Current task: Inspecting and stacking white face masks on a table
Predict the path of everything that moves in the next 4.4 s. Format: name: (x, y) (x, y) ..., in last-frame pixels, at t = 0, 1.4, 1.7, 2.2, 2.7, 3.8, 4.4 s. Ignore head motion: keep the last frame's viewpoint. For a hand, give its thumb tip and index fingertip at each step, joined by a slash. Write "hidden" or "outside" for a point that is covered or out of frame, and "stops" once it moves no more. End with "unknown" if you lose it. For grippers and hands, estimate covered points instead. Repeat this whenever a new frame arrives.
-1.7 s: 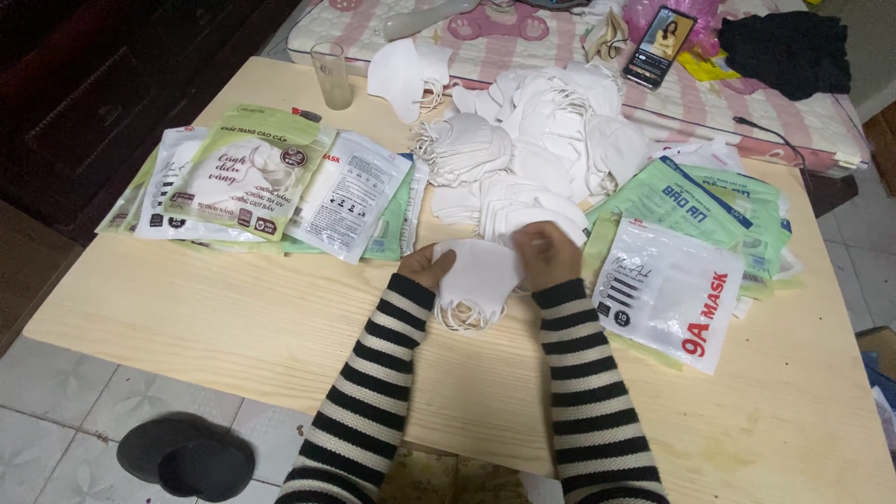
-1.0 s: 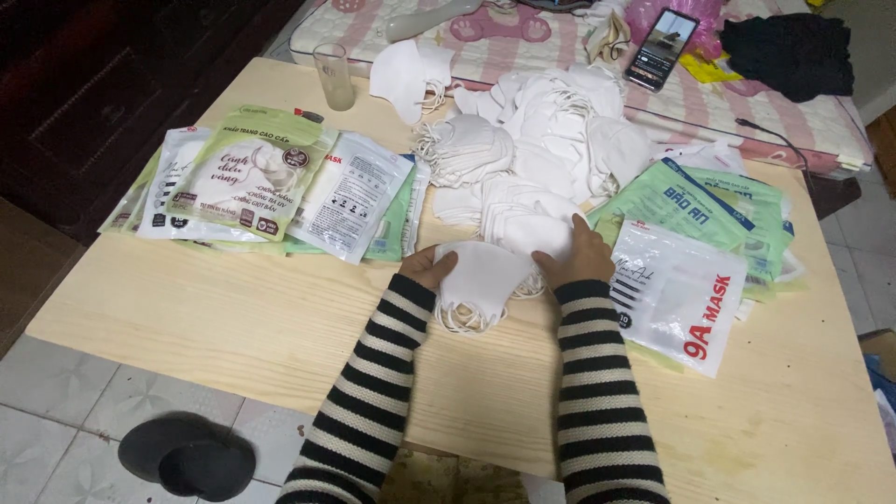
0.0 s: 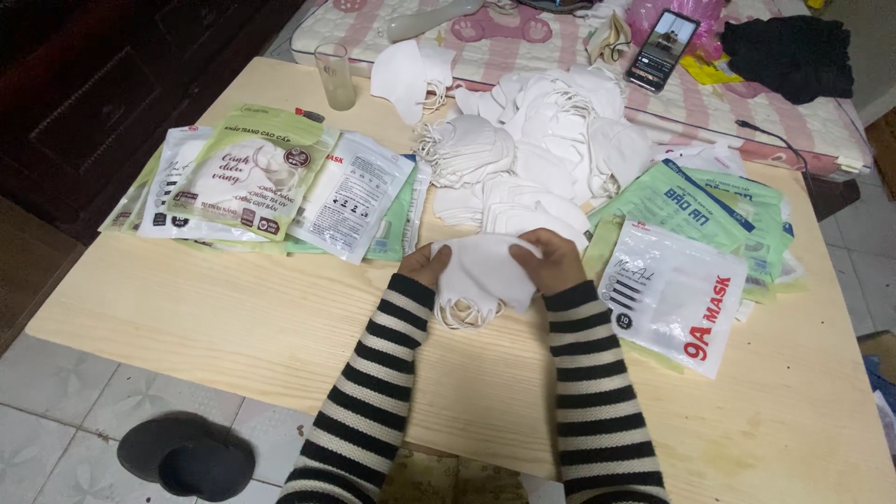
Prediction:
white face mask: hidden hidden hidden (539, 236) (541, 239) (476, 273) hidden
left hand: (446, 245)/(453, 250) (447, 245)/(454, 249) (450, 240)/(457, 244) (458, 253)/(460, 255) (453, 251)/(456, 254) (454, 248)/(454, 249) (453, 259)/(439, 214)
right hand: (510, 247)/(517, 239) (496, 256)/(501, 251) (496, 250)/(502, 248) (540, 251)/(569, 221) (566, 226)/(571, 224) (497, 248)/(500, 243) (545, 249)/(585, 217)

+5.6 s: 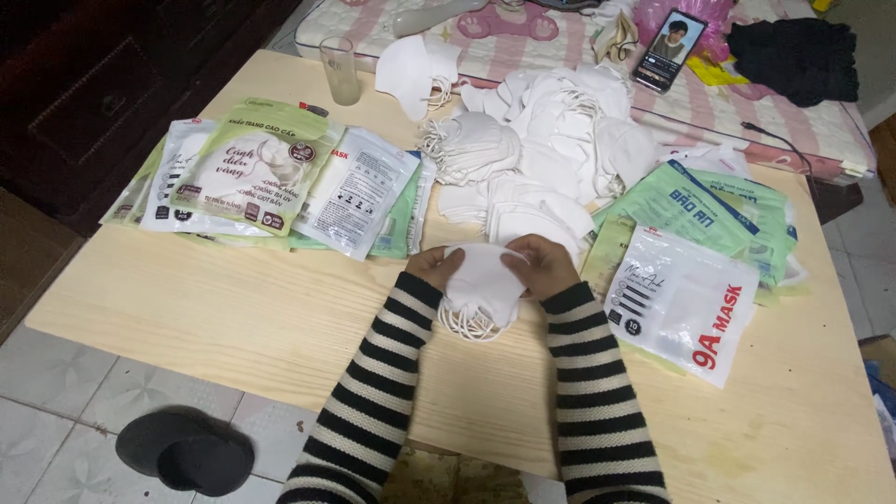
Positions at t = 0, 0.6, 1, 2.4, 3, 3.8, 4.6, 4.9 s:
white face mask: hidden (528, 241) (527, 242) (485, 275) hidden hidden hidden hidden
white face mask: hidden hidden hidden hidden (531, 235) (531, 236) (548, 221) (489, 274)
right hand: (506, 258)/(508, 249) (538, 253)/(562, 229) (546, 246)/(558, 233) (511, 240)/(519, 239) (536, 254)/(551, 244) (540, 252)/(557, 248) (585, 217)/(596, 208) (506, 258)/(513, 239)

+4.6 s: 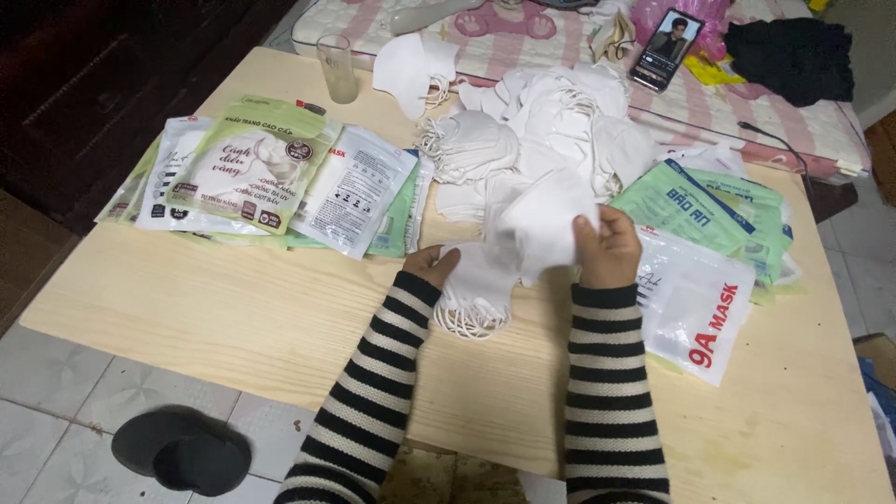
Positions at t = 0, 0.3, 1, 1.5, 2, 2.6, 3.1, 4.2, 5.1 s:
bunch of white face masks: hidden hidden hidden hidden hidden hidden (571, 213) (522, 249) (484, 254)
white face mask: (546, 221) (488, 274) (484, 267) (485, 275) (479, 255) hidden hidden hidden hidden
left hand: (460, 249)/(458, 251) (457, 243)/(462, 255) (454, 242)/(459, 251) (456, 237)/(458, 250) (448, 240)/(445, 238) (442, 246)/(441, 228) (454, 254)/(458, 243) (462, 251)/(447, 229) (444, 239)/(448, 230)
right hand: (584, 217)/(594, 208) (504, 258)/(511, 240) (508, 241)/(509, 235) (509, 253)/(509, 242) (538, 238)/(542, 234) (541, 251)/(557, 239) (611, 216)/(625, 218) (554, 230)/(561, 223) (539, 225)/(530, 232)

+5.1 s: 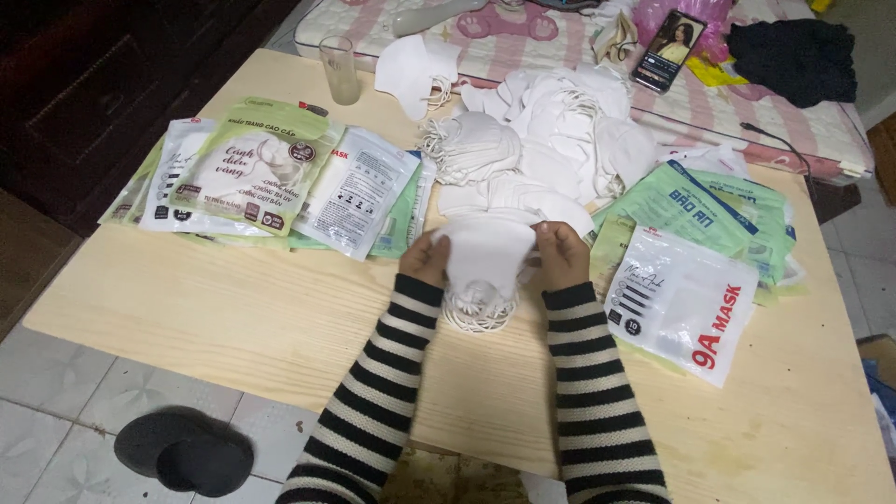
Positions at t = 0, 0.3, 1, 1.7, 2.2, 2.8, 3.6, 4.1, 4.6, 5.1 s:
bunch of white face masks: (486, 253) (446, 237) (453, 240) (459, 244) (460, 249) (486, 258) (481, 256) (482, 259) stops
white face mask: hidden (514, 241) (515, 250) (526, 253) (541, 245) (489, 254) hidden hidden hidden hidden
white face mask: hidden hidden hidden hidden hidden hidden hidden (531, 230) (551, 226) (504, 250)
left hand: (445, 239)/(449, 230) (413, 226)/(415, 220) (416, 227)/(420, 223) (417, 228)/(424, 226) (419, 232)/(430, 226) (443, 242)/(454, 238) (447, 234)/(451, 228) (448, 235)/(451, 234) (437, 235)/(441, 233) (442, 236)/(450, 235)
right hand: (541, 224)/(532, 231) (491, 272)/(504, 237) (530, 233)/(541, 229) (569, 238)/(566, 236) (574, 227)/(581, 220) (528, 235)/(530, 228) (535, 238)/(537, 230) (532, 259)/(543, 238) (594, 224)/(600, 225) (539, 230)/(542, 213)

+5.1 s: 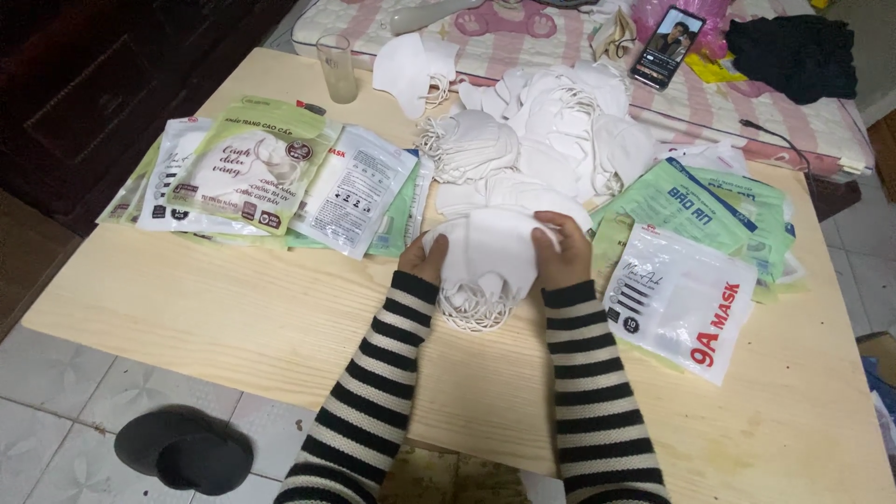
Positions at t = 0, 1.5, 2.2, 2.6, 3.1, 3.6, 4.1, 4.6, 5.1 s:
stack of white face masks: (477, 308) (477, 308) (477, 308) (477, 308) (474, 287) (473, 289) hidden hidden hidden
bunch of white face masks: (473, 262) (451, 245) (474, 258) (476, 263) (417, 224) (422, 225) (466, 255) (470, 262) (475, 269)
white face mask: hidden (550, 214) (491, 248) (479, 253) hidden hidden hidden hidden hidden
white face mask: hidden hidden hidden hidden hidden (524, 230) (543, 236) (549, 230) (488, 263)
left hand: (439, 235)/(447, 234) (419, 229)/(421, 226) (432, 230)/(441, 223) (428, 227)/(437, 225) (386, 222)/(396, 215) (393, 214)/(402, 206) (436, 232)/(430, 225) (443, 238)/(442, 230) (447, 241)/(449, 238)
right hand: (536, 229)/(539, 212) (588, 218)/(592, 222) (526, 228)/(531, 224) (519, 233)/(526, 226) (478, 279)/(490, 243) (476, 284)/(489, 258) (550, 242)/(573, 219) (572, 228)/(584, 227) (510, 256)/(520, 241)

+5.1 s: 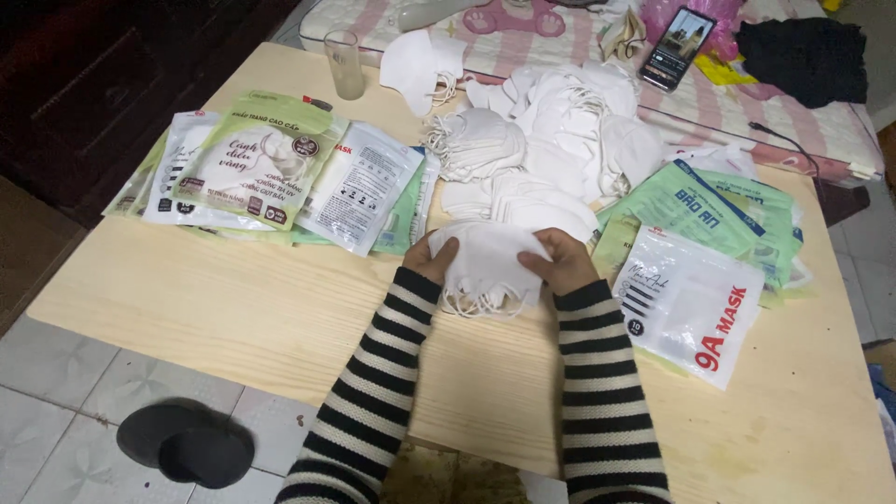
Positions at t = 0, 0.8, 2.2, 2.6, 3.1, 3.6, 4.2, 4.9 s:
white face mask: hidden (551, 230) (529, 255) (493, 261) hidden hidden hidden hidden
white face mask: hidden hidden hidden hidden (538, 219) (548, 226) (530, 240) (489, 261)
left hand: (453, 239)/(455, 236) (460, 246)/(457, 234) (453, 241)/(452, 237) (450, 237)/(451, 237) (468, 249)/(457, 236) (463, 249)/(453, 241) stops
right hand: (516, 255)/(526, 240) (553, 246)/(588, 215) (548, 231)/(549, 228) (533, 231)/(540, 229) (548, 227)/(554, 231) (551, 249)/(578, 228) (551, 227)/(558, 229) (546, 247)/(579, 214)

